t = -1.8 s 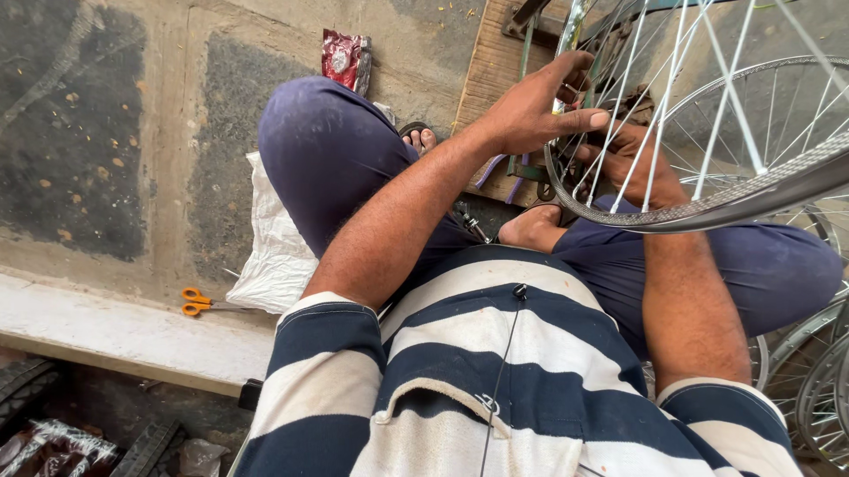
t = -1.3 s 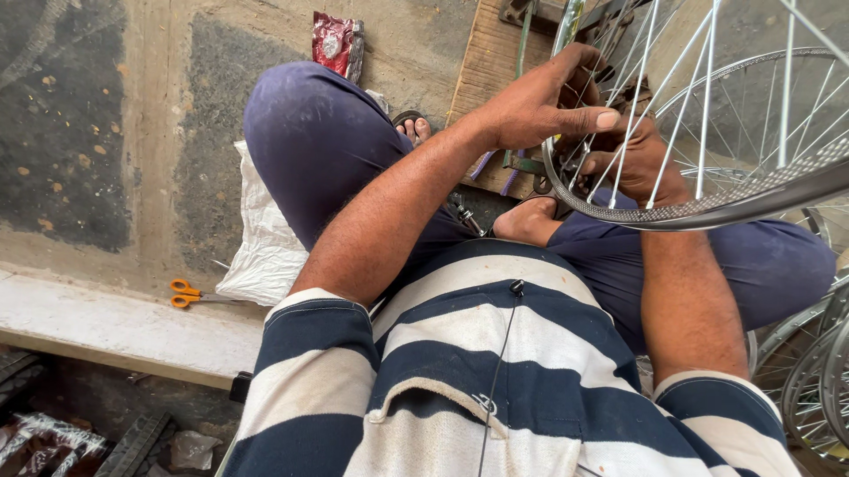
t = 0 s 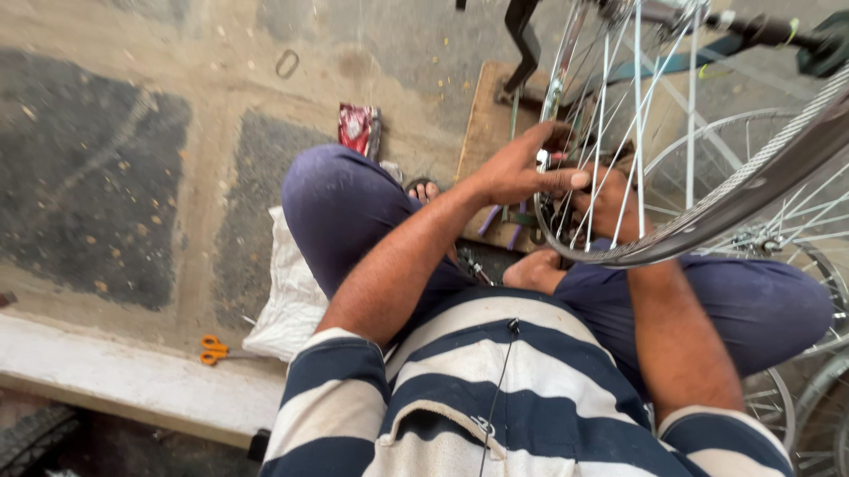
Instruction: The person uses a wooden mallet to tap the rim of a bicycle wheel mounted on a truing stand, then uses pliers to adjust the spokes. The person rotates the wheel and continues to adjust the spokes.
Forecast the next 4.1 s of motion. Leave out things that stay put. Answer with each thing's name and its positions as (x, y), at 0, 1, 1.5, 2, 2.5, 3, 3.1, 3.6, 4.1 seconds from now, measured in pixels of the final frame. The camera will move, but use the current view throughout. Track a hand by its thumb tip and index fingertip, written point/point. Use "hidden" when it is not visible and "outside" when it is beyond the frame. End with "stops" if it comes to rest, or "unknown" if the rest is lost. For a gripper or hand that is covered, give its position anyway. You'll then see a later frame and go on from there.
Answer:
silver spoked bicycle wheel: (670, 106) (675, 142) (660, 159) (675, 156) (669, 160) (660, 165) (663, 164) (682, 154) (664, 163)
small metal spoke wrench: hidden (622, 190) (615, 190) (608, 190) (602, 189) (601, 187) (601, 180) (599, 186) (582, 170)
left hand: (579, 182)/(565, 128) (552, 241)/(566, 216) (552, 239)/(559, 216) (582, 255)/(582, 228) (575, 253)/(580, 229) (557, 239)/(562, 219) (562, 242)/(567, 219) (611, 264)/(604, 234) (584, 159)/(566, 111)
right hand: (568, 189)/(563, 173) (635, 186)/(648, 183) (624, 177)/(625, 176) (616, 189)/(611, 187) (614, 187)/(609, 183) (613, 185)/(608, 183) (614, 188)/(607, 186) (615, 184)/(607, 181) (587, 179)/(585, 155)

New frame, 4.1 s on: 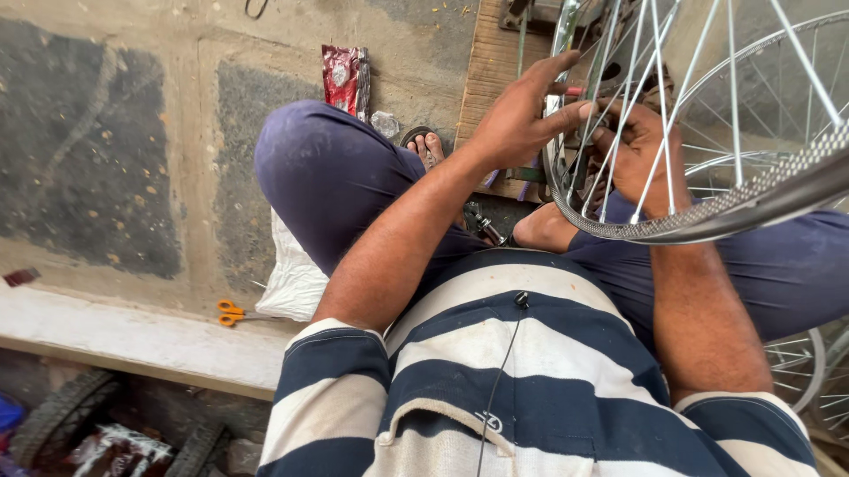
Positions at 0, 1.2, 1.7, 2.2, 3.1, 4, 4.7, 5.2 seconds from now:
silver spoked bicycle wheel: (690, 106) (733, 28) (720, 33) (697, 69) (712, 64) (767, 62) (689, 101) (688, 104)
small metal spoke wrench: (590, 119) hidden hidden (591, 134) (574, 144) hidden hidden (632, 92)
left hand: (591, 107)/(571, 46) (594, 113)/(579, 43) (591, 113)/(576, 45) (582, 85)/(579, 46) (570, 168)/(586, 134) (677, 217)/(681, 163) (552, 204)/(559, 180) (559, 199)/(566, 174)
right hand: (596, 130)/(594, 100) (566, 152)/(576, 107) (567, 146)/(572, 106) (595, 137)/(590, 115) (593, 156)/(598, 135) (594, 128)/(592, 104) (642, 94)/(648, 78) (622, 103)/(640, 80)

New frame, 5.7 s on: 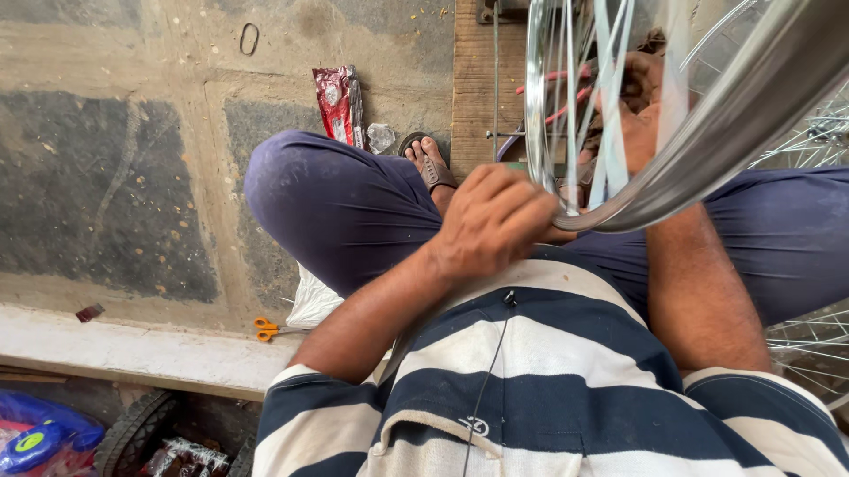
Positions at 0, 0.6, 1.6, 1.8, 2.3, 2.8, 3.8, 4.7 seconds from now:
silver spoked bicycle wheel: (657, 93) (651, 86) outside outside (661, 28) (668, 41) (666, 52) (657, 81)
left hand: (561, 209)/(559, 188) (535, 199)/(538, 175) (537, 189)/(537, 188) (519, 182)/(533, 159) (544, 60)/(547, 41) (545, 47)/(542, 7) (546, 69)/(548, 51) (593, 163)/(594, 116)
right hand: (595, 92)/(616, 66) (594, 104)/(614, 72) (584, 95)/(595, 61) (602, 69)/(618, 16) (549, 132)/(550, 97) (545, 120)/(552, 84) (537, 132)/(547, 106) (580, 85)/(579, 72)

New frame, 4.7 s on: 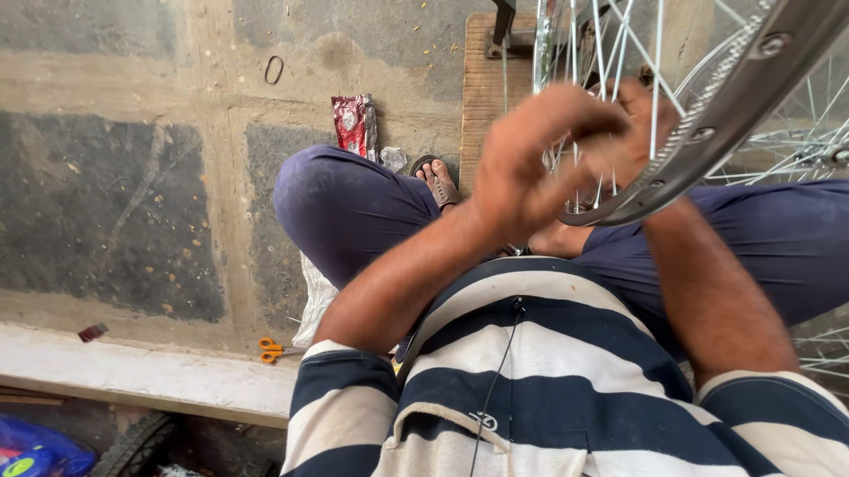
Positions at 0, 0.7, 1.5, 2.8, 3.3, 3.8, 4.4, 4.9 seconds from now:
silver spoked bicycle wheel: (663, 86) (641, 93) (639, 97) (657, 91) (658, 96) (658, 81) (664, 84) (671, 88)
small metal spoke wrench: hidden (590, 144) (584, 144) (545, 139) (550, 139) (549, 136) (556, 148) (562, 158)
left hand: (609, 159)/(607, 120) (538, 209)/(541, 185) (553, 222)/(551, 197) (558, 101)/(559, 81) (557, 102)/(557, 85) (558, 102)/(557, 83) (563, 147)/(567, 112) (558, 157)/(555, 128)
right hand: (585, 106)/(583, 96) (589, 145)/(590, 145) (582, 141)/(582, 149) (543, 154)/(545, 128) (550, 148)/(542, 126) (562, 132)/(551, 118) (566, 155)/(566, 131) (574, 141)/(573, 126)

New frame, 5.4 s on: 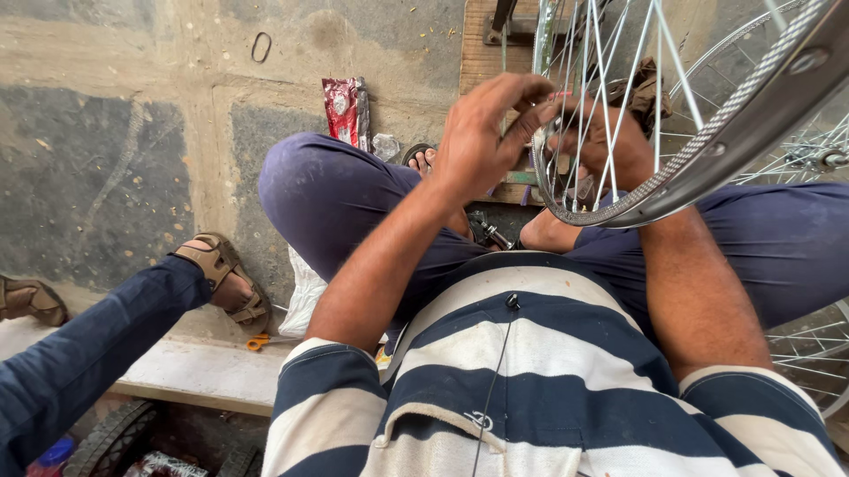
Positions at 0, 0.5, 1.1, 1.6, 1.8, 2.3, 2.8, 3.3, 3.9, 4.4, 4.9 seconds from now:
silver spoked bicycle wheel: (663, 93) (657, 95) (650, 98) (650, 100) (652, 100) (651, 102) (649, 102) (651, 91) (649, 87) (664, 85) (665, 81)
left hand: (552, 115)/(548, 90) (537, 204)/(554, 181) (536, 205)/(542, 182) (537, 205)/(541, 183) (549, 205)/(548, 184) (555, 209)/(554, 191) (539, 202)/(542, 182) (574, 232)/(560, 197) (549, 202)/(541, 177) (576, 119)/(554, 45) (581, 117)/(556, 43)
right hand: (554, 139)/(551, 109) (616, 116)/(630, 92) (602, 130)/(610, 113) (584, 141)/(582, 147) (577, 143)/(576, 149) (577, 144)/(574, 145) (578, 143)/(579, 149) (576, 139)/(575, 146) (586, 137)/(589, 130) (560, 130)/(556, 109) (556, 129)/(558, 118)

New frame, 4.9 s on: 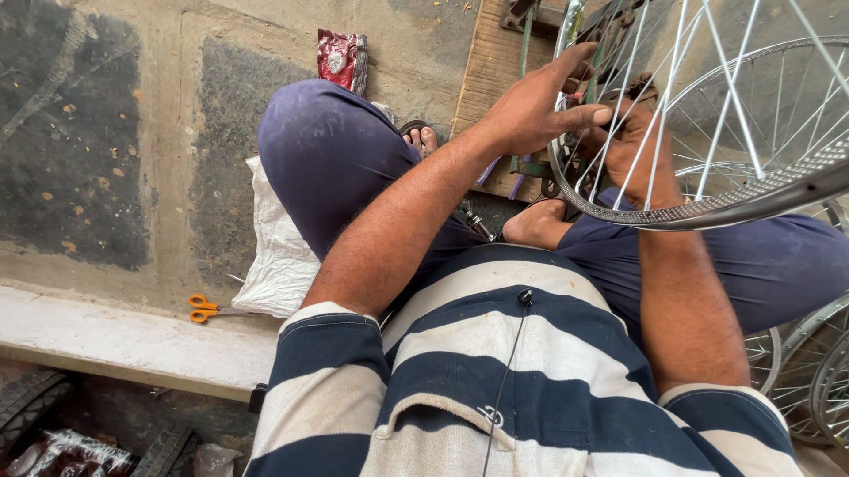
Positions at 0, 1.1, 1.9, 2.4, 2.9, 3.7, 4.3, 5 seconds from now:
silver spoked bicycle wheel: (690, 99) (706, 87) (711, 81) outside outside outside (678, 104) (677, 106)
small metal spoke wrench: hidden hidden (598, 131) hidden hidden hidden (621, 137) (588, 146)
left hand: (606, 121)/(589, 43) (606, 114)/(586, 45) (594, 120)/(601, 95) (578, 159)/(601, 127) (572, 154)/(572, 118) (593, 213)/(611, 184) (544, 209)/(557, 185) (547, 208)/(558, 185)
right hand: (578, 128)/(581, 118) (600, 139)/(604, 116) (593, 148)/(593, 123) (601, 152)/(598, 131) (583, 137)/(585, 109) (645, 132)/(655, 113) (626, 133)/(630, 128) (586, 149)/(581, 147)

